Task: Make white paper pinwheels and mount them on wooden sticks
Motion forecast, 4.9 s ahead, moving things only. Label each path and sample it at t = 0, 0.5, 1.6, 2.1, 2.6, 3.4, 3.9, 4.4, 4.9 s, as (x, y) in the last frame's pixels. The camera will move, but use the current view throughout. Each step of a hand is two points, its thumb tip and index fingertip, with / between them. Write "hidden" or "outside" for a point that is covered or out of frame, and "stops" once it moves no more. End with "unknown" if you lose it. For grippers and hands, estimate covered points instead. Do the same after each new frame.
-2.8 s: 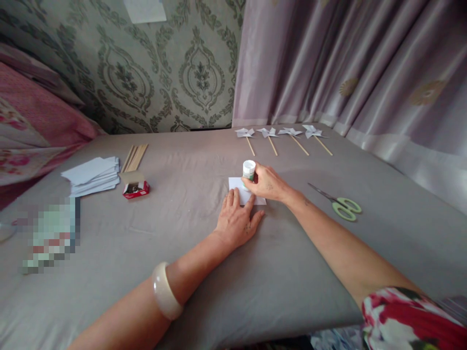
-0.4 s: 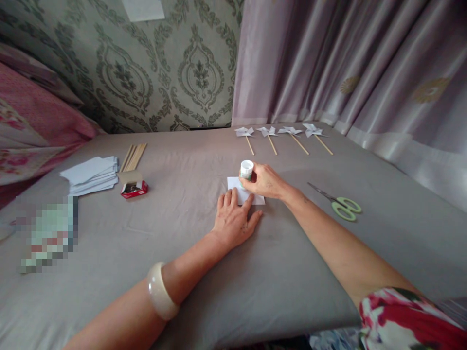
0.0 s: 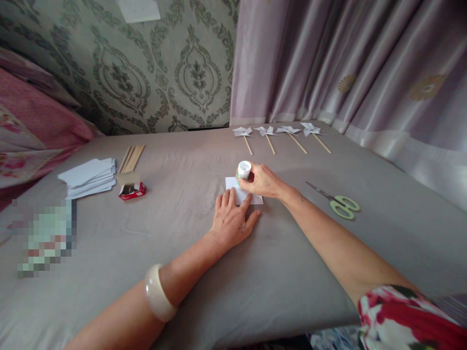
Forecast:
green and white glue stick: (243, 174) (244, 174) (244, 172) (243, 173) (261, 153) (233, 128) (92, 146) (124, 166) (140, 176)
left hand: (259, 213)/(251, 197) (259, 213)/(251, 197) (259, 213)/(251, 197) (259, 213)/(251, 197) (255, 208)/(251, 201) (251, 137)/(240, 131) (120, 148)/(120, 146) unknown
right hand: (242, 180)/(240, 178) (241, 181)/(240, 179) (241, 179)/(242, 178) (242, 179)/(241, 177) (249, 151)/(252, 149) (256, 124)/(232, 166) (250, 181)/(254, 190) (246, 202)/(242, 195) (252, 205)/(249, 200)

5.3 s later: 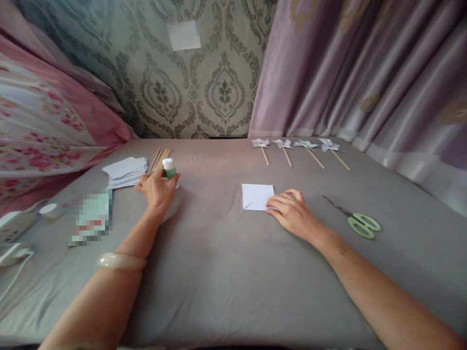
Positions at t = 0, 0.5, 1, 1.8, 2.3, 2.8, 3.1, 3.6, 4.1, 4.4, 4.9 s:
white paper square with diagonal slits: (258, 197) (259, 197) (257, 191) (249, 195) (249, 194) (246, 197) (254, 200) (256, 200) stops
left hand: (178, 175)/(173, 175) (178, 178)/(169, 180) (204, 173)/(210, 192) (231, 197)/(234, 193) (232, 197)/(235, 191) (234, 199)/(237, 194) (238, 202)/(239, 196) (250, 219)/(257, 217) (252, 214)/(249, 221) (253, 210)/(250, 213) (254, 211)/(255, 209)
right hand: (268, 210)/(267, 211) (270, 208)/(271, 213) (274, 202)/(268, 201) (266, 223)/(256, 217) (267, 224)/(258, 218) (266, 213)/(256, 211) (269, 212)/(265, 216) (259, 217)/(258, 219) (262, 207)/(258, 212) (261, 206)/(258, 208) (260, 206)/(262, 205)

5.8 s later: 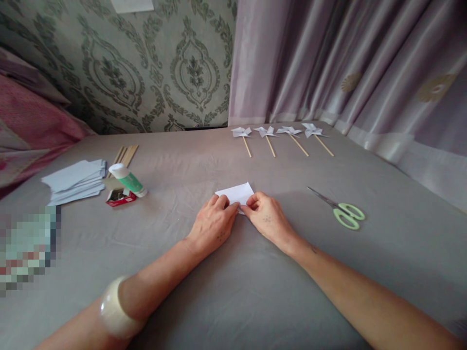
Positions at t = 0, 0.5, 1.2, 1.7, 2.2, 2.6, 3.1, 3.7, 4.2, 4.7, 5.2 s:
white paper square with diagonal slits: (236, 196) (235, 196) (235, 198) (234, 197) (243, 191) (248, 192) stops
left hand: (235, 212)/(237, 210) (234, 212)/(237, 209) (240, 214)/(238, 208) (237, 215)/(241, 211) (244, 220)/(235, 223) (238, 215)/(234, 217) (239, 199)/(241, 196) (244, 194)/(246, 195) (241, 193)/(242, 192) (240, 192)/(242, 191) (246, 200)/(247, 203)
right hand: (243, 207)/(246, 207) (243, 206)/(247, 208) (250, 202)/(239, 199) (247, 204)/(237, 203) (260, 194)/(245, 192) (266, 186)/(265, 185) (252, 207)/(249, 208) (253, 207)/(251, 210) (254, 207)/(251, 208) (261, 201)/(248, 193) (261, 196)/(250, 189)

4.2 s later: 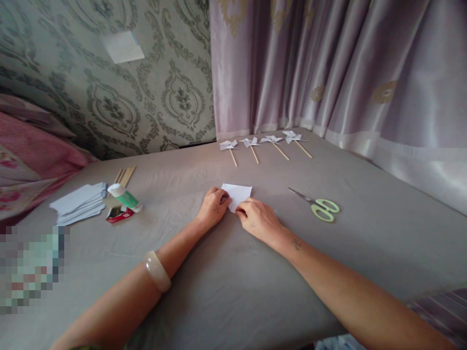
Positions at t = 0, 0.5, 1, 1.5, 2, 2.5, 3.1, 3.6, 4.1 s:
white paper square with diagonal slits: (236, 196) (236, 197) (234, 197) (234, 196) (235, 198) (233, 198) (212, 208) (211, 210) (210, 213)
left hand: (228, 200)/(229, 199) (227, 199)/(229, 199) (231, 206)/(234, 209) (234, 209)/(234, 210) (229, 214)/(232, 213) (224, 214)/(229, 212) (198, 222)/(206, 215) (199, 226)/(208, 223) (201, 232)/(209, 230)
right hand: (239, 211)/(238, 213) (244, 205)/(234, 200) (245, 200)/(236, 196) (242, 203)/(236, 202) (245, 199)/(236, 196) (249, 195)/(244, 189) (231, 221)/(225, 212) (221, 226)/(220, 226) (220, 229)/(219, 232)

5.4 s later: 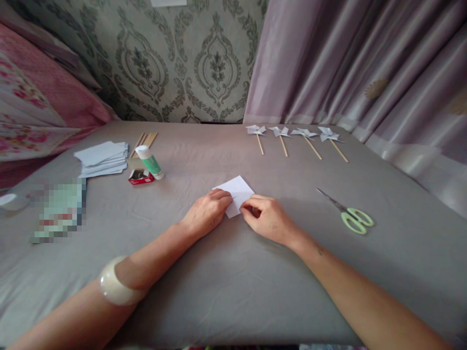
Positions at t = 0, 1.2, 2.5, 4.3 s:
left hand: (228, 205)/(232, 208) (227, 205)/(231, 208) (226, 204)/(237, 202) (160, 162)/(154, 163)
right hand: (245, 207)/(242, 211) (243, 199)/(237, 201) (254, 198)/(245, 198) (249, 199)/(247, 204)

